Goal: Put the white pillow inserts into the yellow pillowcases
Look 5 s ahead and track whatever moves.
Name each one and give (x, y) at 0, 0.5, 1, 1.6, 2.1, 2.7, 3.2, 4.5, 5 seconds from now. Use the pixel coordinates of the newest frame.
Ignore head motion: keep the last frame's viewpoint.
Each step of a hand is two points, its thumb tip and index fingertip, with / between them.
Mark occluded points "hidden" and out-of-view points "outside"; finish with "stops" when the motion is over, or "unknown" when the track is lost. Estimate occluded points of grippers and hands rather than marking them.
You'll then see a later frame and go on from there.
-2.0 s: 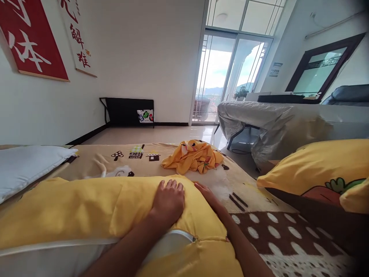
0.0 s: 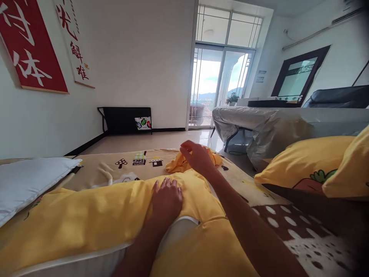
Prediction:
yellow pillowcase: (124, 215) (125, 218) (139, 205) (135, 206) (130, 209) (126, 210) (125, 207) (127, 210) (125, 210)
white pillow insert: (101, 263) (106, 263) (125, 249) (142, 240) (134, 243) (126, 245) (129, 244) (129, 247) (127, 249)
left hand: (178, 188)/(178, 186) (165, 175)/(171, 175) (253, 226)/(243, 227) (214, 241)/(212, 242) unknown
right hand: (184, 154)/(183, 153) (176, 237)/(169, 194) (200, 197)/(188, 189) (200, 198)/(189, 192) (208, 202)/(192, 189) (200, 197)/(192, 189) (196, 199)/(185, 184) (203, 197)/(191, 184) (203, 195)/(194, 188)

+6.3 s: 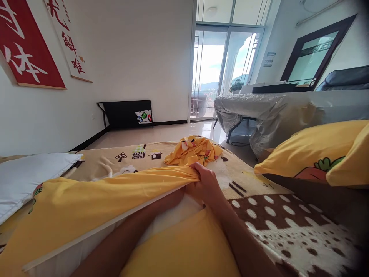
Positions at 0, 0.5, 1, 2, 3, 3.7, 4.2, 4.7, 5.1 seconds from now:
white pillow insert: hidden hidden (167, 228) (167, 223) (174, 223) stops
right hand: (194, 180)/(189, 175) (192, 181)/(188, 172) (199, 182)/(189, 174) (188, 183)/(184, 172) (195, 182)/(187, 177) (198, 185)/(186, 171) (197, 185)/(184, 170) (200, 188)/(193, 184) (197, 186)/(190, 182)

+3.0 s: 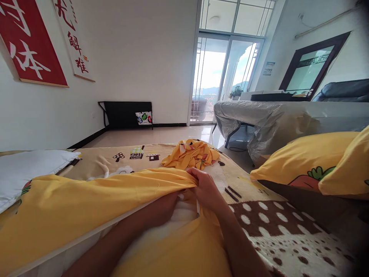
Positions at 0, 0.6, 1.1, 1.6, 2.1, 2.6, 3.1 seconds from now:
left hand: (182, 198)/(191, 187) (188, 188)/(195, 183) (187, 186)/(196, 183) (187, 188)/(196, 183) (186, 188)/(195, 187) (186, 186)/(196, 185) (184, 196)/(192, 187)
right hand: (190, 185)/(183, 179) (193, 188)/(181, 174) (191, 188)/(180, 172) (194, 191)/(188, 187) (192, 189)/(185, 185) (192, 190)/(185, 183) (190, 189)/(185, 180)

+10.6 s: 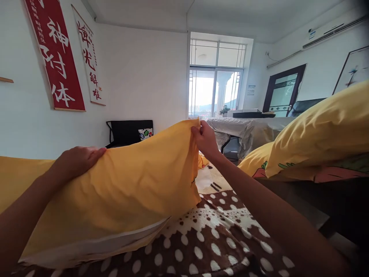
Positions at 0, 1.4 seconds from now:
yellow pillowcase: (118, 192) (122, 207)
white pillow insert: (98, 248) (113, 253)
left hand: (107, 150)/(99, 161) (155, 157)/(144, 167)
right hand: (194, 125)/(195, 129) (192, 143)/(194, 152)

